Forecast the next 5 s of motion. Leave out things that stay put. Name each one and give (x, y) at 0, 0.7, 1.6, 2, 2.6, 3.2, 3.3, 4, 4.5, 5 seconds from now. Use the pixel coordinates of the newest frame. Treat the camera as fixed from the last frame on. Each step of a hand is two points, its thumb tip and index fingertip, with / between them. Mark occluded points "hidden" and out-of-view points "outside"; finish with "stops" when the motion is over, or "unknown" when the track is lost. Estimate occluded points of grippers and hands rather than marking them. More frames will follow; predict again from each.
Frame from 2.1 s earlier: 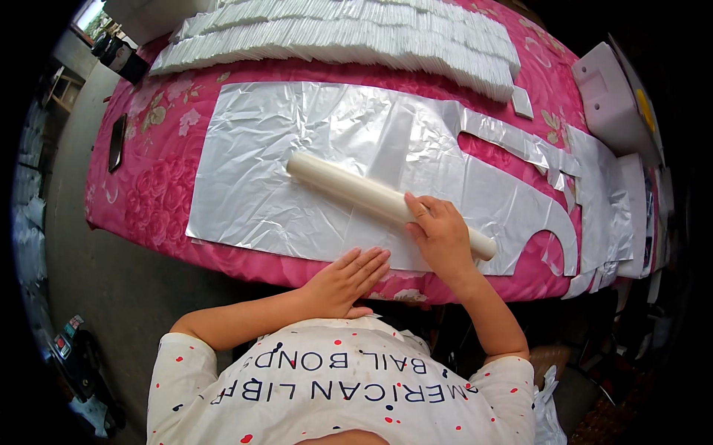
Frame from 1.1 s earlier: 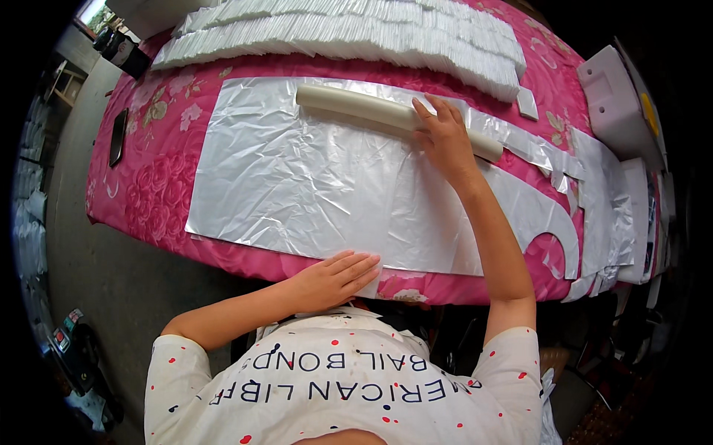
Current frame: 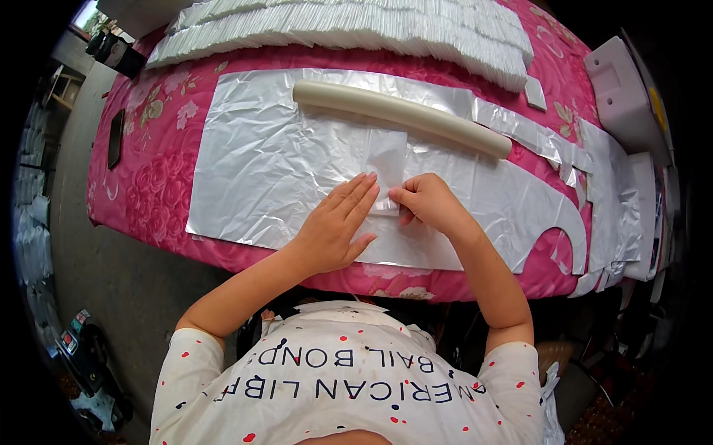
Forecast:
cream plastic pipe: (405, 112) (405, 112) (405, 112) (405, 112) (405, 112) (405, 112) (405, 112) (404, 125) (401, 167) hidden
folded white plastic apron: (385, 174) (384, 178) (374, 191) (385, 190) (368, 192) (358, 254) (467, 149) (542, 98) stops
white plastic apron sheet: (348, 165) (348, 165) (348, 165) (348, 165) (348, 165) (348, 165) (348, 165) (348, 165) (348, 165) (462, 190)
left hand: (373, 239)/(377, 188) (361, 204)/(378, 178) (361, 199)/(341, 163) (396, 229)/(377, 167) (317, 267)/(331, 265) (314, 281)/(314, 253) (318, 276)/(320, 244) (343, 251)/(352, 220) (419, 229)/(422, 170) unknown
right hand: (392, 191)/(397, 207) (402, 201)/(394, 169) (388, 193)/(397, 209) (388, 192)/(395, 207) (331, 201)/(339, 153) (376, 242)/(379, 234) (484, 157)/(490, 157) (486, 136)/(495, 110) (475, 234)/(480, 206) (574, 239)/(576, 236)

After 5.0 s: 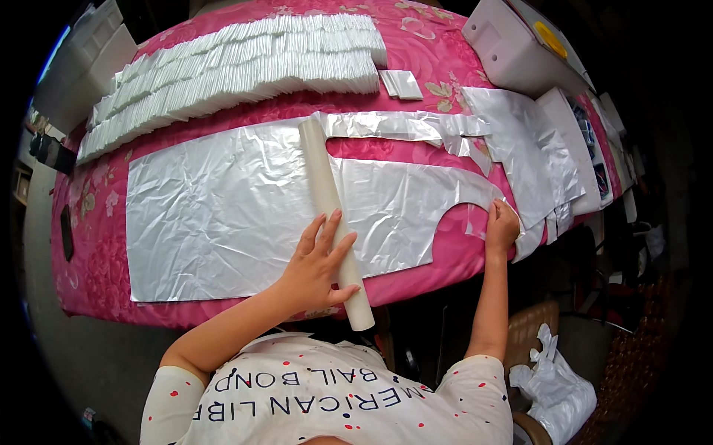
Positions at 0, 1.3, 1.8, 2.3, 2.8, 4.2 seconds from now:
cream plastic pipe: hidden (332, 226) (327, 227) (327, 227) (333, 238) (238, 227)
white plastic apron sheet: (301, 205) (272, 200) (278, 194) (273, 195) (236, 207) (235, 214)
right hand: (495, 204)/(497, 200) (332, 311)/(355, 314) (315, 165)/(329, 196) (457, 103)/(448, 93) (203, 148)/(197, 129) (202, 309)/(186, 287)

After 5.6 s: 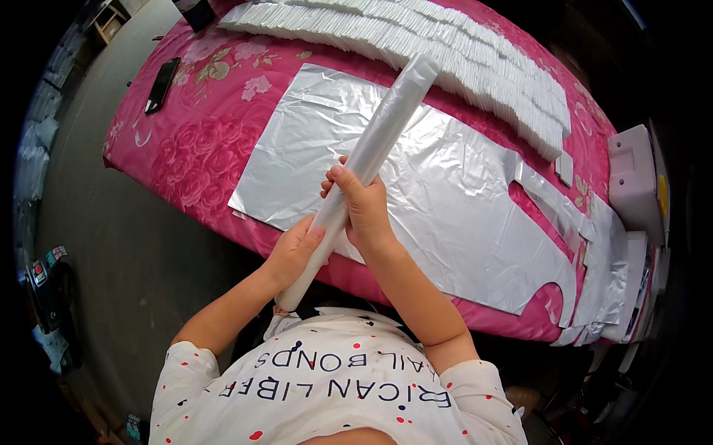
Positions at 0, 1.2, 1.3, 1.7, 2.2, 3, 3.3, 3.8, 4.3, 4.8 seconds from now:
cream plastic pipe: (356, 178) (314, 289) (307, 295) (393, 251) (413, 233) (528, 222) (441, 263) (468, 159) stops
white plastic apron sheet: (371, 152) (450, 218) (463, 219) (440, 219) (450, 213) (437, 215) (432, 215) (424, 227) (422, 251) (422, 260)
left hand: (321, 227)/(333, 220) (281, 325)/(285, 314) (271, 328)/(276, 318) (362, 260)/(374, 230) (384, 312)/(416, 270) (401, 322)/(428, 279) (388, 310)/(419, 280) (384, 307)/(409, 295) (390, 305)/(411, 292) (391, 311)/(425, 237)
right hand: (335, 168)/(342, 159) (516, 183)/(514, 188) (531, 187)/(529, 191) (500, 175)/(498, 180) (489, 168)/(488, 173) (515, 246)/(529, 225) (465, 277)/(470, 251) (476, 178)/(480, 149) (427, 277)/(419, 254) (434, 261)/(431, 249)

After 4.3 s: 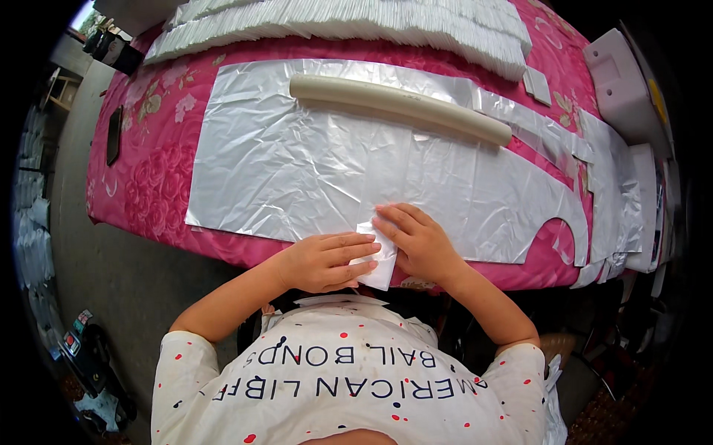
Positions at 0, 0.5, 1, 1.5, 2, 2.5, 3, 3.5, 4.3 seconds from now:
white plastic apron sheet: (381, 217) (382, 226) (394, 165) (389, 165) (383, 222) (388, 181) (396, 184) (396, 184) (449, 158)
left hand: (358, 283)/(375, 265) (360, 290)/(376, 201) (383, 231)/(385, 179) (372, 201)/(384, 167) (353, 244)/(376, 217) (366, 189)/(353, 149) (408, 229)/(395, 155) (354, 240)/(350, 195) (309, 258)/(304, 216)
right hand: (398, 243)/(379, 220) (400, 224)/(391, 212) (397, 188)/(406, 199) (404, 193)/(395, 161) (401, 227)/(390, 215) (403, 190)/(405, 201) (401, 195)/(405, 202) (370, 185)/(375, 149) (474, 162)/(475, 157)

